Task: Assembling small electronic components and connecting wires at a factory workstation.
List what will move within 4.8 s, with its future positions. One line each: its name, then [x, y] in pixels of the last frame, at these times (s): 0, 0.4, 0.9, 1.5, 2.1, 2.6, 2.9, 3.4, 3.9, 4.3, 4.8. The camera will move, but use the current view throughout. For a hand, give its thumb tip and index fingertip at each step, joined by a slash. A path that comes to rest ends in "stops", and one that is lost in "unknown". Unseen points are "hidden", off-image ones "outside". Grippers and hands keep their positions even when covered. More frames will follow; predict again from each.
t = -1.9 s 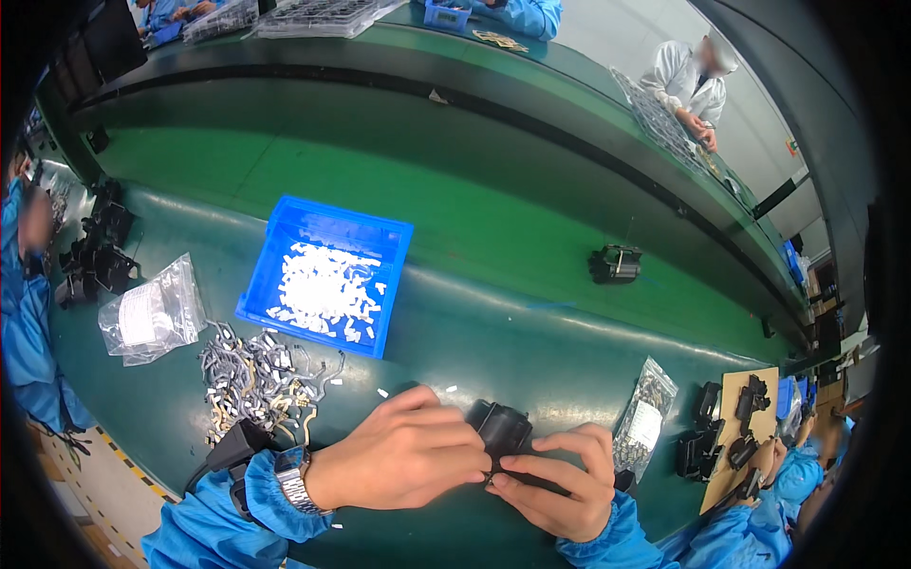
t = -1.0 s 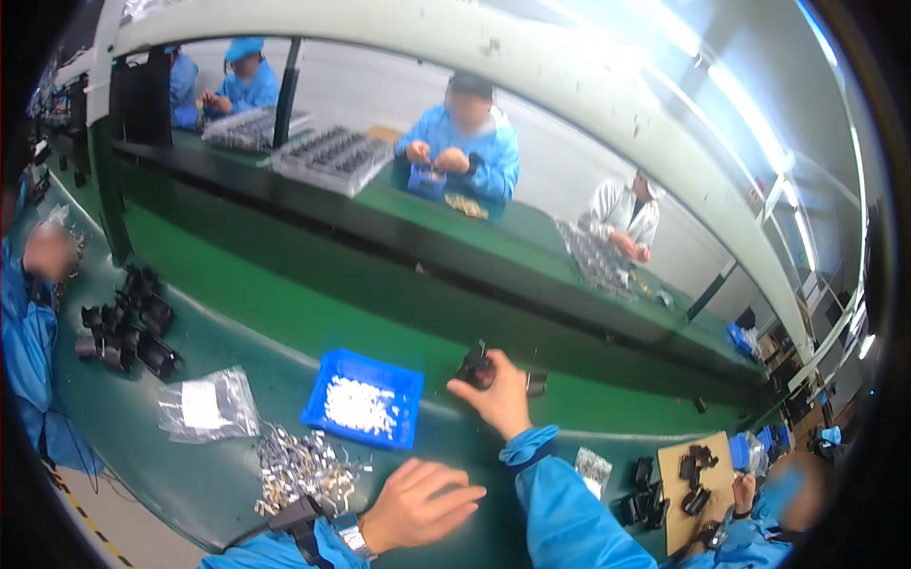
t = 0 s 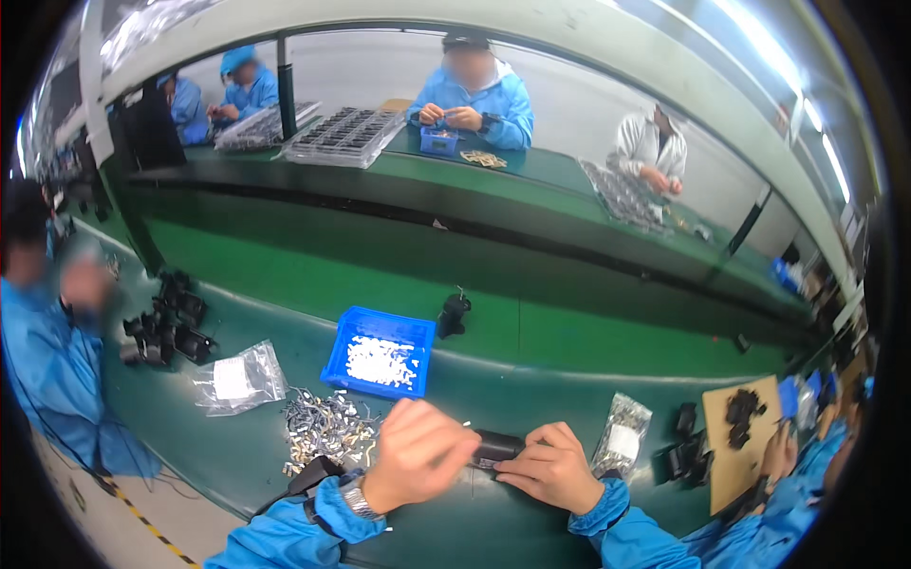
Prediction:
black plastic housing: [495, 450] [493, 471] [492, 472] [490, 472] [509, 466] [509, 466] [509, 466] [509, 466] [509, 466] [509, 466] [484, 477]
bent metal contact strip: hidden hidden hidden [336, 410] [512, 461] [518, 474] [507, 482] stops
left hand: [473, 442]/[472, 442] [345, 455]/[343, 452] [352, 435]/[363, 426] [342, 419]/[343, 410] [488, 481]/[499, 472] [502, 481]/[502, 471] [491, 479]/[494, 472] [374, 375]/[389, 345] [490, 492]/[497, 484] [489, 491]/[498, 482] [465, 502]/[486, 460]
right hand: [504, 472]/[501, 463] [487, 511]/[489, 495] [488, 509]/[492, 500] [491, 507]/[495, 498] [505, 478]/[507, 474] [507, 484]/[511, 477] [501, 485]/[508, 479] [507, 495]/[513, 491] [502, 492]/[509, 490] [502, 497]/[509, 480] [519, 508]/[519, 496]

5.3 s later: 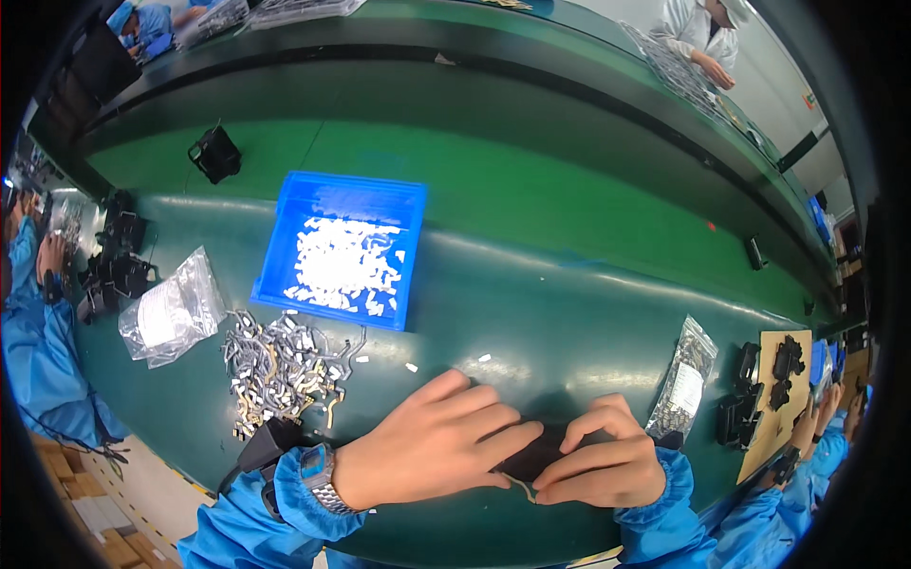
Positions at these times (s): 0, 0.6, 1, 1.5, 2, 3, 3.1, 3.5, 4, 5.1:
black plastic housing: [532, 452] [532, 455] [536, 447] [538, 446] [530, 448] [541, 460] [543, 461] [544, 464] [558, 443] [549, 428]
bent metal contact strip: [521, 485] [516, 483] [515, 475] [513, 472] [505, 465] [503, 469] [504, 470] [503, 471] hidden hidden
left hand: [502, 482]/[534, 429] [508, 489]/[532, 430] [512, 474]/[519, 420] [510, 474]/[521, 420] [501, 475]/[519, 423] [472, 452]/[483, 447] [468, 454]/[479, 448] [465, 449]/[482, 446] [485, 448]/[517, 435] [502, 474]/[516, 461]
right hand: [551, 501]/[536, 497] [545, 501]/[536, 492] [530, 497]/[533, 488] [528, 496]/[530, 490] [523, 492]/[517, 480] [509, 488]/[509, 433] [512, 483]/[516, 427] [511, 486]/[516, 434] [527, 485]/[516, 436] [523, 484]/[529, 476]

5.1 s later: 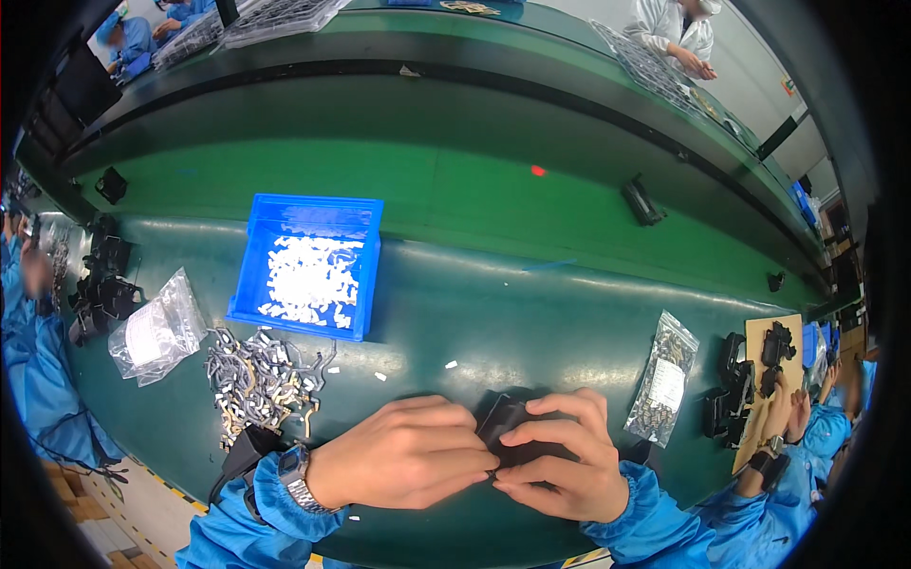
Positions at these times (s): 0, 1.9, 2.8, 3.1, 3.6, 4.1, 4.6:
black plastic housing: [508, 428] [428, 172] stops
black plastic housing: [642, 201] [590, 200] [510, 476] [516, 469] [527, 474] stops
bent metal contact strip: hidden hidden hidden hidden [302, 403] [522, 399] [522, 410]
left hand: [479, 475]/[492, 462] [498, 431]/[497, 418] [319, 392]/[329, 380] [307, 379]/[304, 371] [324, 393]/[317, 396] [488, 434]/[502, 417] [490, 431]/[496, 425]
right hand: [502, 484]/[506, 477] [574, 223]/[590, 211] [498, 478]/[488, 439] [504, 461]/[478, 425] [497, 478]/[491, 436] [499, 445]/[505, 424] [502, 449]/[507, 436]

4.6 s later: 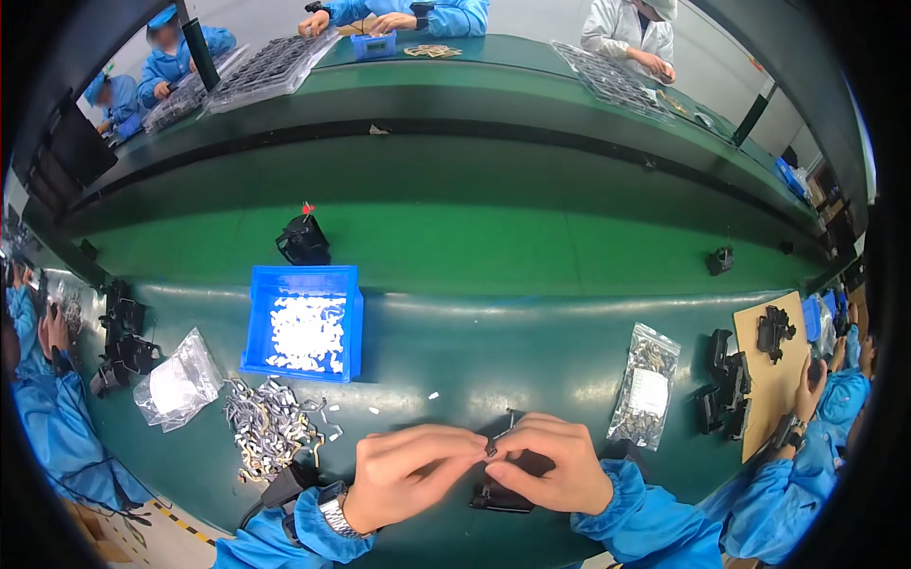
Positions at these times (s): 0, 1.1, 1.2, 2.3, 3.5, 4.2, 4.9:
black plastic housing: [504, 486] [504, 486] [504, 486] [504, 486] [498, 471] [503, 468] [496, 464]
bent metal contact strip: [501, 431] [508, 448] [507, 449] [497, 485] [503, 497] [496, 496] [479, 469]
left hand: [474, 452]/[477, 446] [331, 368]/[340, 357] [301, 351]/[313, 335] [479, 485]/[486, 469] [475, 489]/[480, 456] [478, 491]/[477, 461] [472, 483]/[465, 454]
right hand: [488, 467]/[492, 455] [501, 457]/[506, 451] [502, 457]/[507, 451] [505, 491]/[503, 476] [533, 509]/[522, 503] [523, 511]/[511, 505] [507, 491]/[493, 482]

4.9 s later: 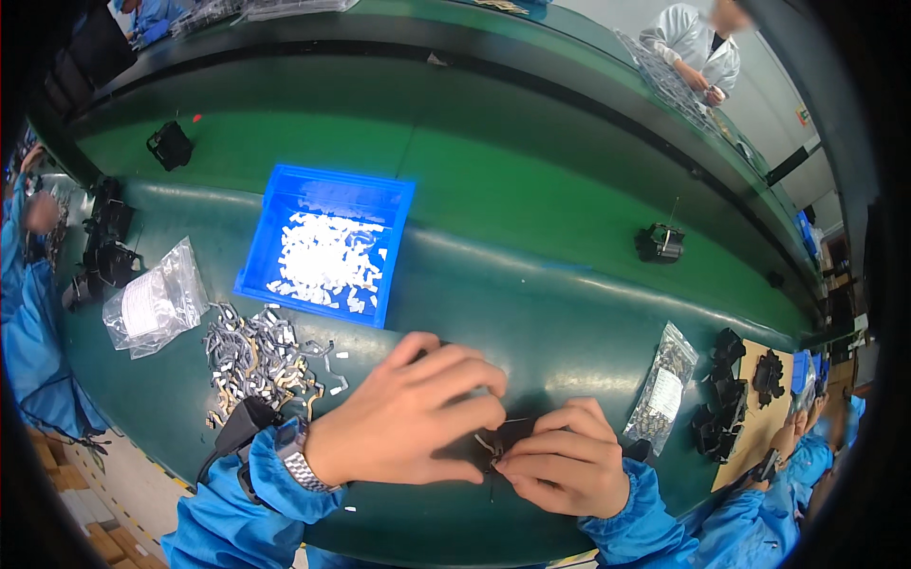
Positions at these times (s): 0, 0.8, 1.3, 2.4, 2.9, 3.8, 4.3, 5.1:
black plastic housing: [510, 444] [517, 451] [518, 457] [514, 405] [511, 398] [641, 211] [615, 193] [615, 193]
black plastic housing: [659, 243] [659, 243] [659, 243] [659, 243] [659, 243] [659, 243] [467, 211] [494, 435]
left hand: [480, 462]/[482, 430] [468, 444]/[472, 434] [467, 429]/[469, 426] [487, 457]/[489, 440] [494, 453]/[496, 434] [524, 450]/[549, 416] [510, 441]/[524, 410] [274, 370]/[283, 363]
right hand: [512, 474]/[504, 465] [486, 469]/[495, 411] [489, 475]/[496, 426] [509, 463]/[514, 449] [516, 457]/[517, 450] [607, 228]/[649, 199] [500, 231]/[509, 210] [471, 463]/[482, 437]

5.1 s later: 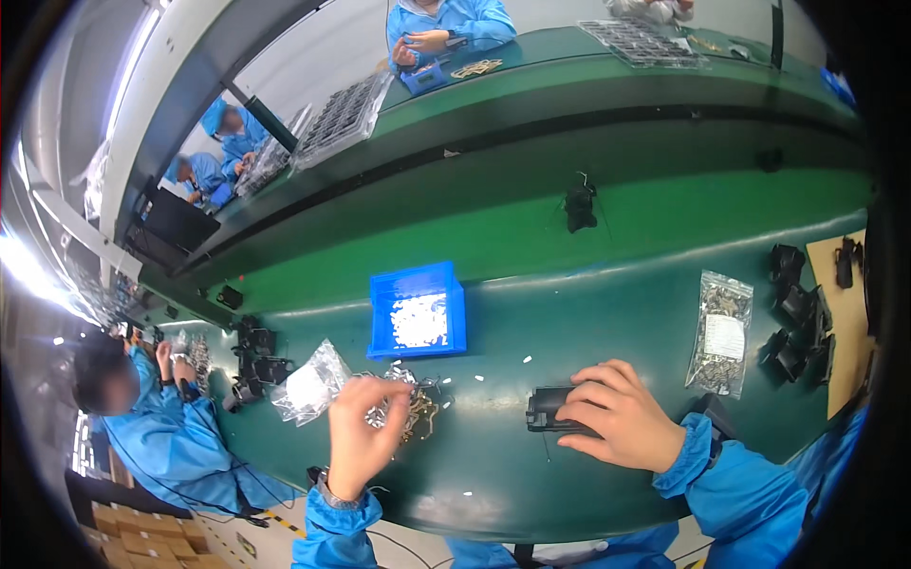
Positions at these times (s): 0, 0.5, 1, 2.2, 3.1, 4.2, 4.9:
black plastic housing: [561, 410] [563, 409] [563, 409] [563, 409] [563, 409] [576, 419] [579, 418]
bent metal contact strip: hidden [468, 415] [572, 386] [577, 420] [568, 420] [570, 447] [569, 445]
left hand: [401, 397]/[407, 391] [458, 427]/[460, 420] [537, 410]/[558, 388] [444, 364]/[462, 344] [553, 421]/[552, 402] [549, 455]/[571, 402] [549, 453]/[571, 402]
right hand: [563, 444]/[565, 420] [550, 464]/[559, 432] [571, 408]/[578, 400] [584, 428]/[586, 423] [572, 436]/[575, 425] [596, 461]/[578, 452] [599, 456]/[580, 445]

